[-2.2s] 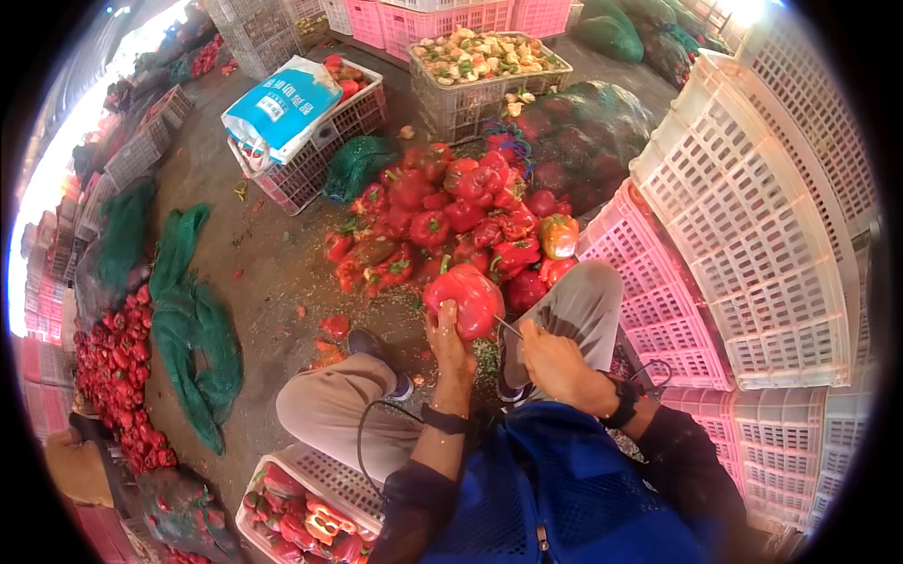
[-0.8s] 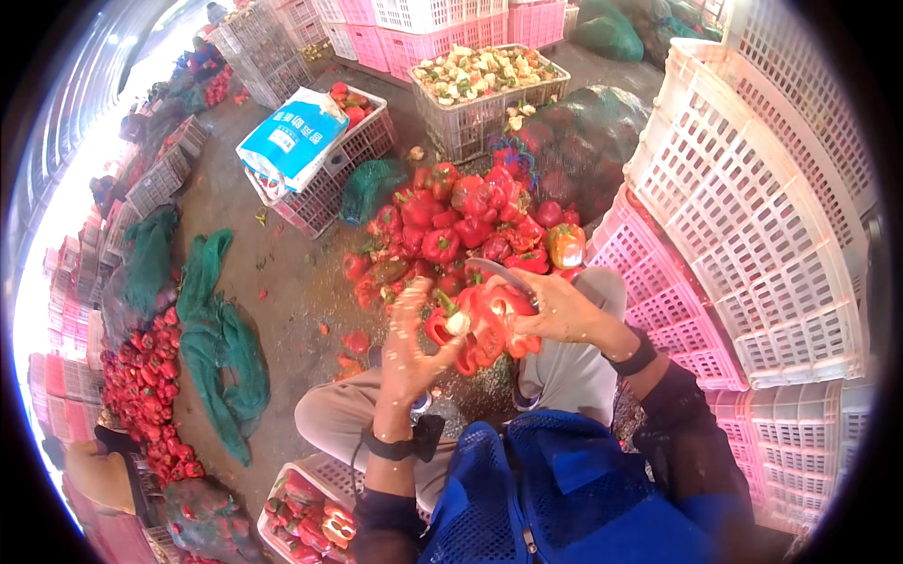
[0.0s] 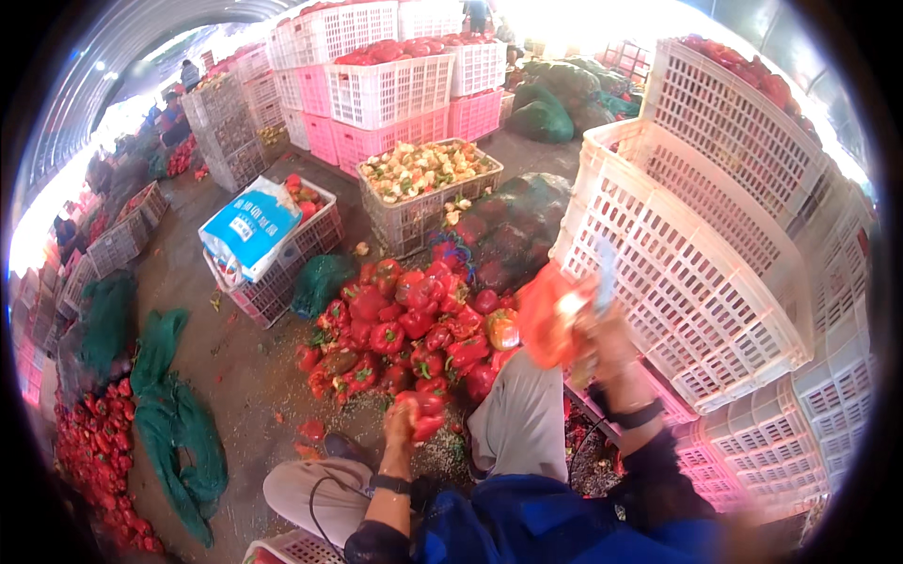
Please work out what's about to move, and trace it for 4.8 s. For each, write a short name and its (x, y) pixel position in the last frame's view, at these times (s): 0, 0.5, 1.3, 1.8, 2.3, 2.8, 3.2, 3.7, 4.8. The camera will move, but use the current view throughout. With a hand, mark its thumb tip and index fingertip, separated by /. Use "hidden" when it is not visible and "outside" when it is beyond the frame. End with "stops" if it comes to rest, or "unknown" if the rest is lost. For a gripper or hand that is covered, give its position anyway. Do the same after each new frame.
curved knife: (604, 282) (554, 309) (483, 344) (491, 342) (481, 308) (471, 315) (462, 322) hidden hidden
red bell pepper: (420, 413) (421, 355) (443, 358) (446, 372) (450, 357) hidden hidden hidden hidden
left hand: (410, 399)/(413, 398) (398, 350)/(419, 338) (435, 372)/(434, 356) (449, 384)/(442, 368) (442, 411)/(423, 402) (445, 389)/(420, 368) (431, 368)/(429, 332) (389, 520)/(387, 488) (391, 416)/(388, 404)
right hand: (576, 309)/(580, 290) (478, 387)/(491, 310) (444, 380)/(462, 335) (456, 385)/(467, 346) (470, 351)/(467, 326) unknown

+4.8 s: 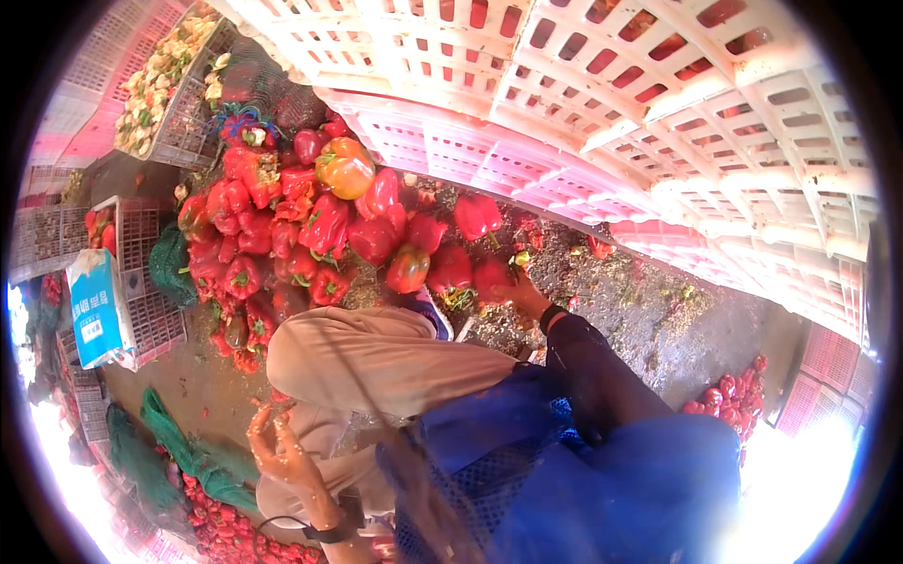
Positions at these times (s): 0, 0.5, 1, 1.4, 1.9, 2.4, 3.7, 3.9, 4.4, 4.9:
curved knife: hidden hidden hidden (216, 303) (232, 428) (284, 436) (286, 413) (297, 413) (296, 396) (309, 388)
red bell pepper: (492, 279) (483, 274) (470, 255) (232, 353) (261, 456) (270, 457) (287, 436) (292, 438) (300, 428) (311, 427)
left hand: (280, 421)/(268, 410) (277, 426)/(270, 416) (263, 421)/(255, 410) (255, 399)/(210, 363) (282, 462)/(239, 438) (294, 454)/(237, 464) (318, 447)/(256, 426) (322, 447)/(263, 432) (314, 447)/(272, 420) (320, 449)/(281, 411)
right hand: (494, 287)/(500, 268) (494, 267)/(488, 282) (490, 260)/(482, 277) (253, 378)/(215, 313) (294, 468)/(220, 411) (316, 463)/(295, 433) (320, 463)/(265, 404) (326, 459)/(276, 406) (320, 446)/(301, 400) (333, 437)/(308, 395)

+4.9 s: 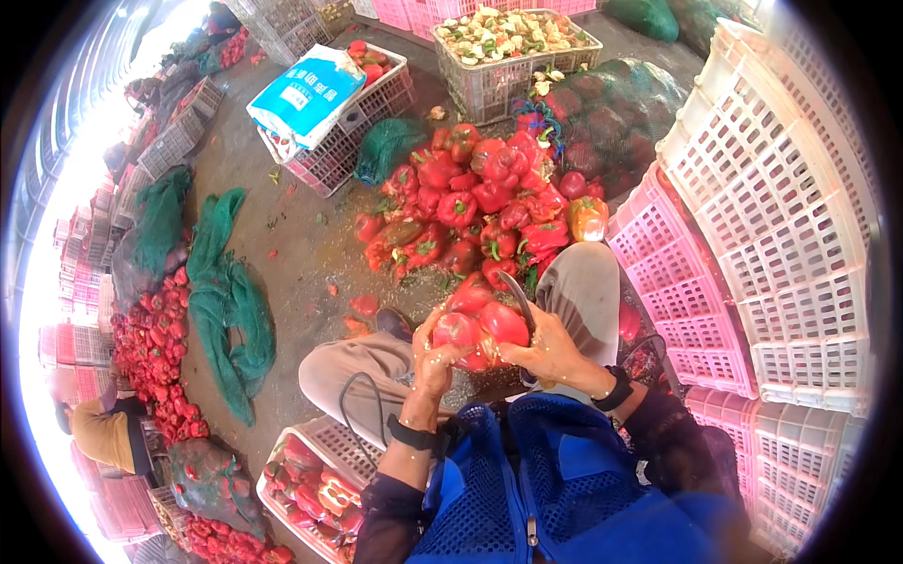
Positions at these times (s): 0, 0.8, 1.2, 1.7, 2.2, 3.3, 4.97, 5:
curved knife: (521, 302) (529, 288) (539, 290) (556, 293) hidden (572, 202) (615, 322) (616, 322)
red bell pepper: (477, 329) (484, 322) (472, 315) (411, 290) (477, 261) (540, 259) hidden hidden
left hand: (467, 348)/(457, 299) (420, 325)/(452, 312) (441, 319)/(467, 314) (387, 293)/(405, 289) (457, 273)/(465, 261) (509, 294)/(480, 282) (536, 266)/(535, 265) (537, 266)/(536, 264)
right hand: (498, 347)/(503, 306) (520, 347)/(507, 327) (508, 370)/(508, 329) (557, 366)/(534, 328) (603, 314)/(648, 230) (566, 262)/(567, 227) (602, 326)/(637, 324) (602, 328)/(636, 326)

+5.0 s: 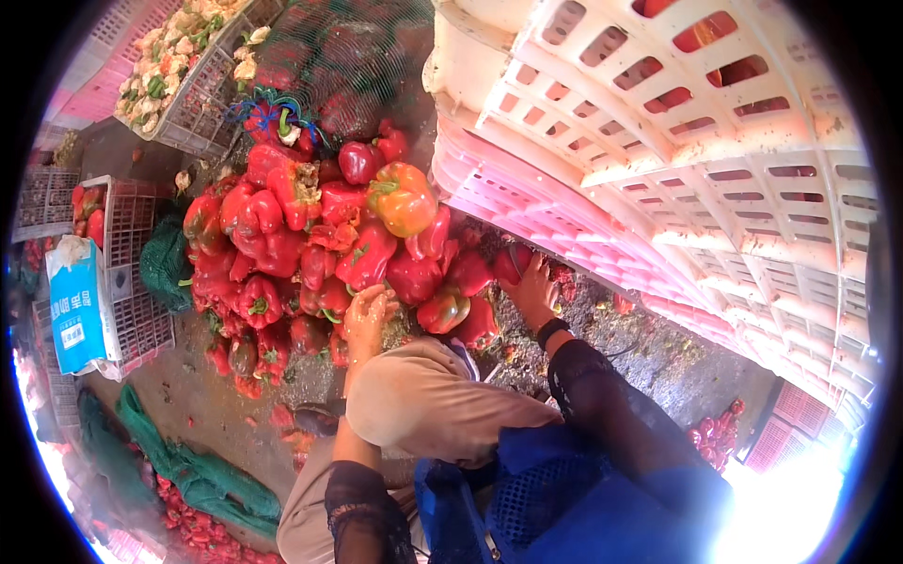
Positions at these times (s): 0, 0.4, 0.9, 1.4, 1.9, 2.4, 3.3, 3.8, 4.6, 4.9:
curved knife: (515, 264) (488, 260) (434, 254) (339, 265) (319, 527) (387, 523) (356, 485) (340, 498) (311, 477) (323, 468)
large red bell pepper: (514, 264) (498, 279) (365, 291) (242, 472) outside outside (322, 558) (306, 551) outside outside
left hand: (383, 296)/(382, 288) (394, 290)/(391, 275) (388, 304)/(356, 249) (245, 450)/(249, 369) outside/(253, 489) (339, 545)/(318, 476) (339, 479)/(300, 462) (313, 483)/(284, 457) (334, 506)/(290, 463) (353, 494)/(320, 452)
right hand: (503, 281)/(541, 251) (507, 283)/(517, 294) (417, 301)/(411, 248) (305, 304)/(306, 277) (357, 547)/(363, 528) (407, 544)/(418, 528) (380, 502)/(377, 477) (366, 516)/(367, 488) (362, 521)/(311, 458) (377, 509)/(325, 448)

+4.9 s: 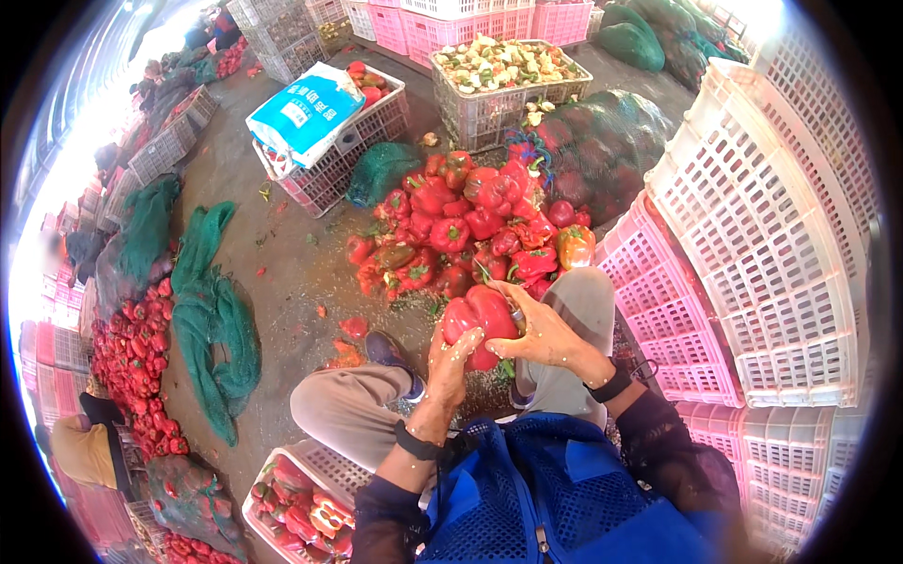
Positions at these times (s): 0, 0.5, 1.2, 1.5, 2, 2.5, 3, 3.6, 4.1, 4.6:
curved knife: (506, 279) (521, 285) (543, 251) (549, 247) (537, 248) (526, 249) (515, 249) (530, 221) hidden hidden
large red bell pepper: (478, 326) (484, 325) (494, 298) (510, 296) (482, 258) (475, 252) (490, 284) (504, 267) (826, 157) hidden
left hand: (477, 330)/(462, 304) (482, 334)/(458, 302) (444, 295)/(467, 292) (473, 283)/(499, 268) (464, 259)/(440, 226) (456, 263)/(460, 249) (492, 287)/(497, 281) (495, 309)/(473, 289) (427, 255)/(442, 277) (434, 94)/(440, 103)
right hand: (492, 346)/(498, 284) (506, 328)/(500, 298) (534, 312)/(523, 297) (544, 306)/(526, 294) (677, 275)/(651, 271) (731, 267)/(766, 230) (506, 296)/(516, 253) (531, 262)/(536, 231) (811, 184)/(829, 166) (595, 357)/(605, 356)

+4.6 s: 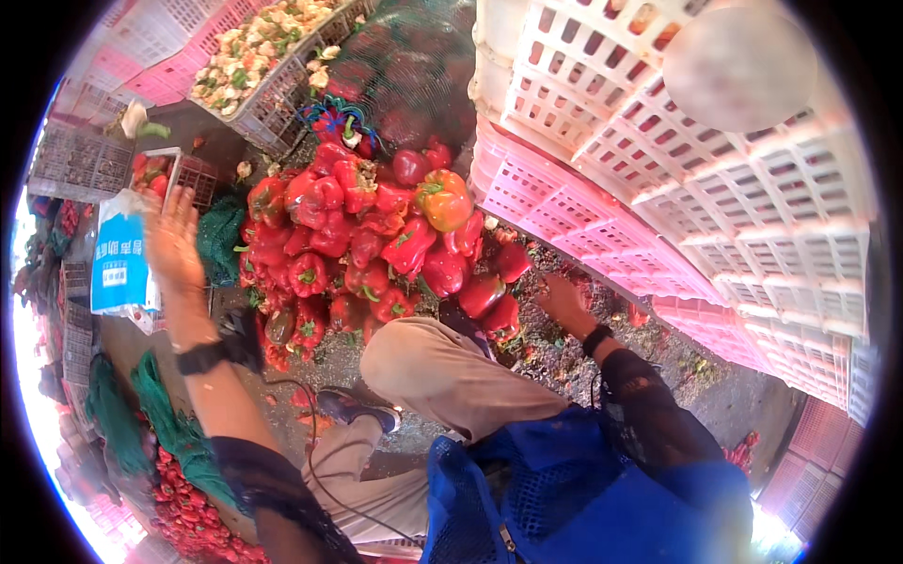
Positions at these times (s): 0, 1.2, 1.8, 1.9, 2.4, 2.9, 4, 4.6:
curved knife: hidden (497, 276) (323, 345) (336, 387) (336, 365) (343, 346) (394, 332) (385, 333)
red bell pepper with green patch: (481, 295) (461, 298) (305, 345) (313, 366) (315, 375) (360, 374) (381, 358) (357, 356)
left hand: (157, 205)/(178, 191) (407, 291)/(407, 278) (319, 378)/(258, 367) (324, 392)/(264, 389) (315, 412)/(289, 398) (355, 414)/(331, 382) (332, 408)/(323, 393) (342, 393)/(308, 385)
right hand: (534, 298)/(546, 287) (473, 308)/(471, 300) (344, 396)/(355, 380) (355, 430)/(361, 415) (358, 420)/(355, 381) (353, 401)/(345, 371) (380, 365)/(378, 348) (365, 379)/(378, 356)

